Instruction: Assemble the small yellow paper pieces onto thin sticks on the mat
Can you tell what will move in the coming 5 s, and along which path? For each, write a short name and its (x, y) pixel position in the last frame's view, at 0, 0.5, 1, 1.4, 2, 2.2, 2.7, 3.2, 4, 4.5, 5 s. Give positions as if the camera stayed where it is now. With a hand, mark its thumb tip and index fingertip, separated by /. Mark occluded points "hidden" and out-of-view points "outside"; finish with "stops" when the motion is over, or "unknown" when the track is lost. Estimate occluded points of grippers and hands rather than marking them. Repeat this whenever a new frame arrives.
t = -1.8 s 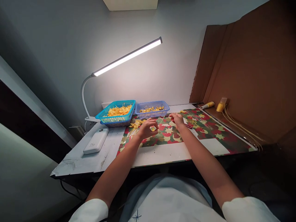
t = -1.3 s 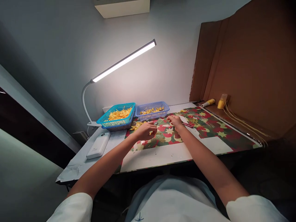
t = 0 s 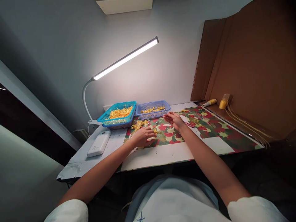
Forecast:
thin stick: (161, 117) (166, 116) (167, 117) (167, 116) (171, 116) (172, 116) (174, 116) (154, 128) (154, 129) (155, 128) (155, 127)
left hand: (154, 140)/(156, 140) (153, 139)/(155, 139) (153, 128)/(148, 133) (153, 126)/(151, 129) (155, 127)/(149, 131) (154, 127)/(150, 132) (152, 128)/(149, 131) (152, 126)/(150, 129) (152, 134)/(150, 137) (150, 130)/(149, 133) (152, 128)/(153, 128)
right hand: (167, 114)/(169, 113) (171, 113)/(173, 113) (172, 114)/(173, 113) (173, 114)/(174, 114) (175, 113)/(176, 113) (177, 114)/(178, 114) (176, 117)/(177, 116) (155, 130)/(154, 130) stops

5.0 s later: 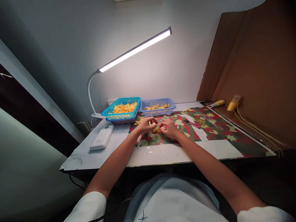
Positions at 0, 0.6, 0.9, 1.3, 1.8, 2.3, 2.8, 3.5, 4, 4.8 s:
thin stick: (159, 125) (159, 126) (159, 125) (160, 124) (161, 123) (161, 122) (161, 122) (161, 122) (161, 121) (163, 119)
right hand: (160, 128)/(160, 129) (160, 127)/(161, 128) (160, 127)/(160, 128) (161, 125)/(162, 127) (162, 124)/(163, 126) (163, 122)/(164, 125) (164, 122)/(164, 124) (164, 122)/(164, 123) (165, 120)/(164, 122) (166, 119)/(165, 120)

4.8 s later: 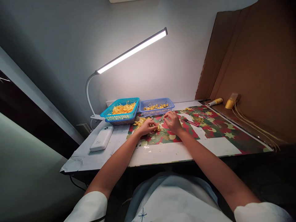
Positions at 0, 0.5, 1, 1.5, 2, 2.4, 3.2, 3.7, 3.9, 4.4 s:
thin stick: (162, 118) (165, 116) (165, 116) (166, 115) (162, 125) (162, 121) (161, 116) (162, 117) (162, 118) (162, 119)
small yellow paper piece: (158, 127) (159, 127) (160, 124) (162, 126) (161, 126) (162, 124) (163, 117) (165, 117) (164, 118) (163, 119)
left hand: (158, 127)/(156, 129) (158, 127)/(157, 129) (158, 122)/(157, 123) (164, 127)/(160, 126) (161, 128)/(159, 128) (162, 124)/(160, 125) (161, 118)/(163, 117) (162, 119)/(164, 118) (162, 120)/(163, 119) (164, 121)/(161, 124)
right hand: (165, 118)/(164, 120) (166, 117)/(166, 119) (169, 116)/(170, 118) (169, 118)/(169, 120) (165, 128)/(163, 129) (163, 122)/(165, 120) (166, 119)/(165, 122) stops

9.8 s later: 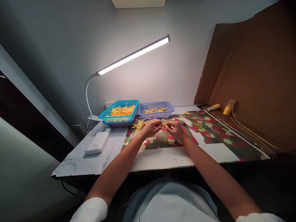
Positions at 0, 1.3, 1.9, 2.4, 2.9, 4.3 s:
small red-handled snips: (191, 127) (191, 127) (187, 125) (187, 122) (172, 124) (168, 126)
thin stick: (162, 126) (160, 123) (158, 122) (160, 120) (160, 119) (161, 121)
small yellow paper piece: (164, 126) (162, 124) (159, 122) (162, 120) (162, 119) (164, 122)
left hand: (162, 125)/(159, 128) (159, 122)/(157, 126) (156, 122)/(155, 126) (160, 121)/(159, 125) (160, 120)/(159, 122) (161, 122)/(162, 122)
right hand: (166, 126)/(169, 130) (164, 122)/(163, 128) (183, 123)/(186, 121) (187, 119)/(186, 121) (169, 127)/(174, 129) (166, 127)/(168, 127)

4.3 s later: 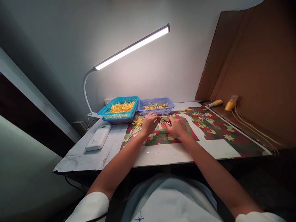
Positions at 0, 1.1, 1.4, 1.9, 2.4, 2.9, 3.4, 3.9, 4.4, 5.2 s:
small red-handled snips: (168, 122) (169, 122) (169, 122) (169, 122) (169, 123) (173, 121) (174, 117) (173, 121) (173, 117) (171, 121)
small yellow paper piece: (164, 118) (164, 119) (164, 119) (165, 119) (165, 119) (165, 117) (165, 120) (166, 121) (166, 119) (162, 125)
left hand: (161, 119)/(162, 119) (161, 119)/(163, 119) (162, 119)/(163, 119) (162, 120)/(163, 119) (162, 121)/(163, 120) (160, 118)/(161, 118) (163, 118)/(163, 123) (164, 120)/(160, 125) (163, 118)/(160, 123) (164, 123)/(161, 129)
right hand: (165, 123)/(168, 124) (166, 123)/(167, 124) (166, 123)/(167, 124) (166, 123)/(168, 125) (165, 124)/(169, 126) (167, 121)/(172, 123) (166, 119)/(168, 122) (168, 120)/(171, 124) (168, 117)/(172, 123) (166, 121)/(170, 125)

